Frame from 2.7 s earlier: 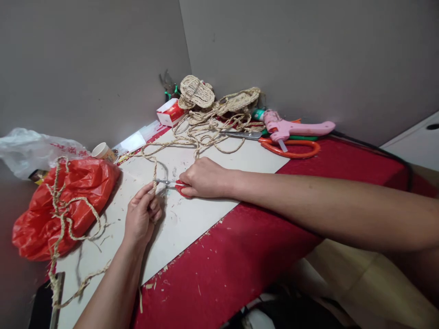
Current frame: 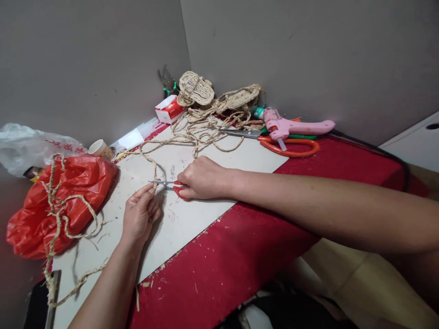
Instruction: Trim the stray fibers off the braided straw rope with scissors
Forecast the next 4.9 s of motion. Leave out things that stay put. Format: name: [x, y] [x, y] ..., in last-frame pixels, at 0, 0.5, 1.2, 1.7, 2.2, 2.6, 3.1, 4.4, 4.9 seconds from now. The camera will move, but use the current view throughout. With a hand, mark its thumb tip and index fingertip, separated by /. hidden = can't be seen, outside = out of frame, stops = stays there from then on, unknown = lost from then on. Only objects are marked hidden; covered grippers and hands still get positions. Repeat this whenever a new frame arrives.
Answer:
small red-handled scissors: [171, 185] [171, 183] [169, 185] [171, 183] [170, 181] [172, 180] [170, 180] [173, 181] [171, 176]
braided straw rope: [155, 181] [156, 180] [153, 180] [153, 178] [154, 179] [150, 177] [149, 176] [150, 175] [151, 171]
left hand: [159, 190]/[156, 188] [159, 191]/[158, 186] [156, 188]/[153, 188] [157, 189]/[153, 184] [156, 187]/[154, 185] [148, 189]/[149, 181] [151, 185]/[148, 182] [152, 185]/[147, 180] [152, 181]/[151, 178]

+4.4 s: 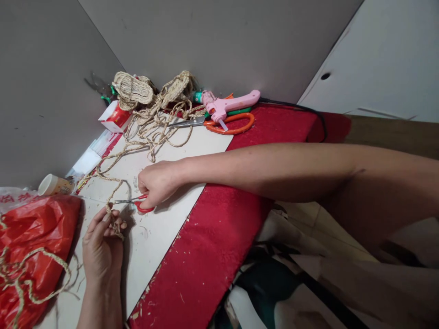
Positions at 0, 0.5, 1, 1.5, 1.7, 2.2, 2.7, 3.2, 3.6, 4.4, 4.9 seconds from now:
small red-handled scissors: [133, 202] [129, 198] [132, 201] [133, 196] [132, 203] [130, 206] [127, 191] [131, 194] [132, 199] [128, 200] [129, 193]
left hand: [114, 214]/[110, 209] [110, 211]/[112, 206] [121, 212]/[116, 212] [114, 211]/[110, 204] [113, 213]/[107, 206] [117, 213]/[93, 202] [119, 213]/[119, 209] [115, 214]/[110, 205] [117, 214]/[112, 215] [116, 212]/[111, 209] [113, 211]/[112, 209]
right hand: [141, 210]/[155, 202] [138, 207]/[151, 200] [142, 205]/[145, 194] [142, 205]/[156, 196] [139, 221]/[160, 202] [136, 216]/[154, 202] [139, 195]/[147, 190] [142, 201]/[153, 191] [143, 203]/[146, 191] [141, 196]/[143, 194] [140, 198]/[143, 188]

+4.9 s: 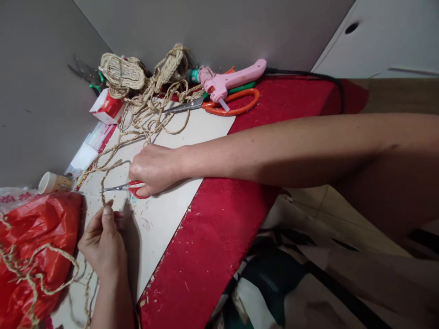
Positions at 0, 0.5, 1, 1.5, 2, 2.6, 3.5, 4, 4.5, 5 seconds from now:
small red-handled scissors: [126, 187] [125, 192] [128, 194] [128, 191] [128, 192] [128, 194] [132, 196] [132, 199] [132, 184] [134, 196]
braided straw rope: [104, 198] [106, 196] [108, 196] [110, 194] [111, 194] [115, 194] [113, 196] stops
left hand: [111, 207]/[111, 204] [112, 207]/[114, 201] [115, 208]/[115, 208] [120, 208]/[115, 208] [117, 207]/[116, 201] [122, 207]/[118, 203] [118, 209]/[108, 192] [122, 206]/[96, 194] [122, 208]/[96, 193] [125, 207]/[96, 193]
right hand: [138, 191]/[140, 181] [137, 196]/[141, 183] [141, 194]/[142, 184] [141, 194]/[141, 184] [140, 192]/[141, 187] [140, 197]/[137, 188] [137, 199]/[147, 185] [145, 201]/[149, 190] [143, 187]/[149, 185] [148, 201]/[151, 191]

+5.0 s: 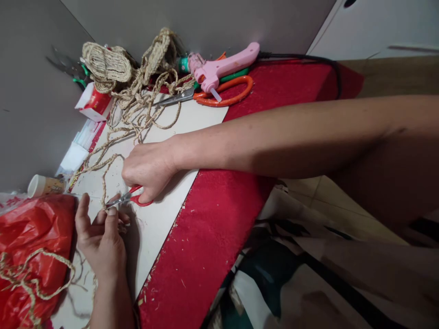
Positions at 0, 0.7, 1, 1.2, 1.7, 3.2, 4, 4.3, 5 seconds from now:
small red-handled scissors: [126, 196] [120, 180] [120, 183] [125, 191] [122, 191] [123, 188] [124, 191] [119, 188] [117, 186]
left hand: [118, 208]/[86, 196] [109, 206]/[92, 197] [114, 207]/[95, 197] [107, 208]/[84, 201] [109, 208]/[95, 203] [112, 208]/[104, 203] [110, 209]/[105, 203] [112, 210]/[104, 204] [103, 208]/[102, 204]
right hand: [140, 201]/[143, 190] [132, 181]/[137, 179] [133, 184]/[142, 178] [136, 194]/[150, 183] [130, 195]/[145, 190] [135, 191]/[135, 177] [135, 192]/[134, 183] [132, 191]/[135, 180] [132, 180]/[131, 179]

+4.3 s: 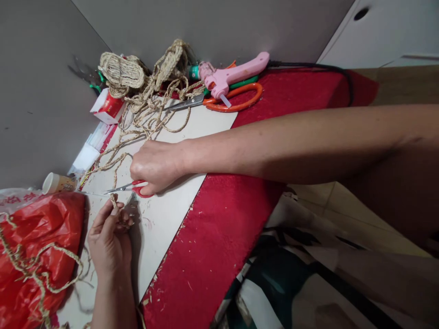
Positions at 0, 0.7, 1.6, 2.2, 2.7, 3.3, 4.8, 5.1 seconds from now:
small red-handled scissors: [129, 187] [127, 184] [131, 198] [133, 181] [132, 194] [133, 196] [132, 190] [132, 188]
left hand: [122, 208]/[114, 202] [113, 206]/[111, 202] [115, 208]/[102, 200] [117, 208]/[109, 208] [119, 207]/[111, 207] [119, 207]/[114, 206] [122, 207]/[115, 203] [123, 205]/[112, 204]
right hand: [141, 190]/[144, 180] [142, 180]/[140, 179] [141, 203]/[154, 196] [143, 187]/[151, 179] [145, 198]/[145, 183] [146, 192]/[145, 187] [143, 186]/[145, 180] [143, 190]/[143, 183]

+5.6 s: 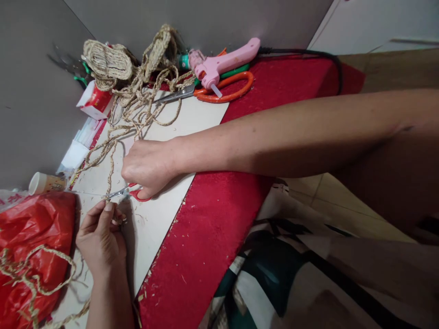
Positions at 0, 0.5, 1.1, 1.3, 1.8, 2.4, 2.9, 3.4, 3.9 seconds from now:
small red-handled scissors: [126, 190] [120, 183] [125, 193] [124, 192] [126, 191] [125, 192] [124, 176] [127, 191] [126, 182]
braided straw rope: [108, 195] [105, 193] [106, 194] [103, 194] [105, 194] [104, 195] [97, 198] [101, 197] [109, 195]
left hand: [115, 204]/[106, 204] [113, 203]/[104, 204] [114, 203]/[103, 205] [113, 204]/[101, 206] [113, 203]/[102, 205] [113, 203]/[101, 206] [106, 205]/[93, 206] [110, 207]/[105, 213] [113, 205]/[107, 205]
right hand: [138, 193]/[137, 182] [131, 187]/[133, 174] [137, 190]/[135, 183] [133, 184]/[132, 183] [135, 193]/[130, 183] [134, 196]/[133, 182] [135, 176]/[136, 170] [140, 190]/[138, 182] [138, 185]/[139, 173]

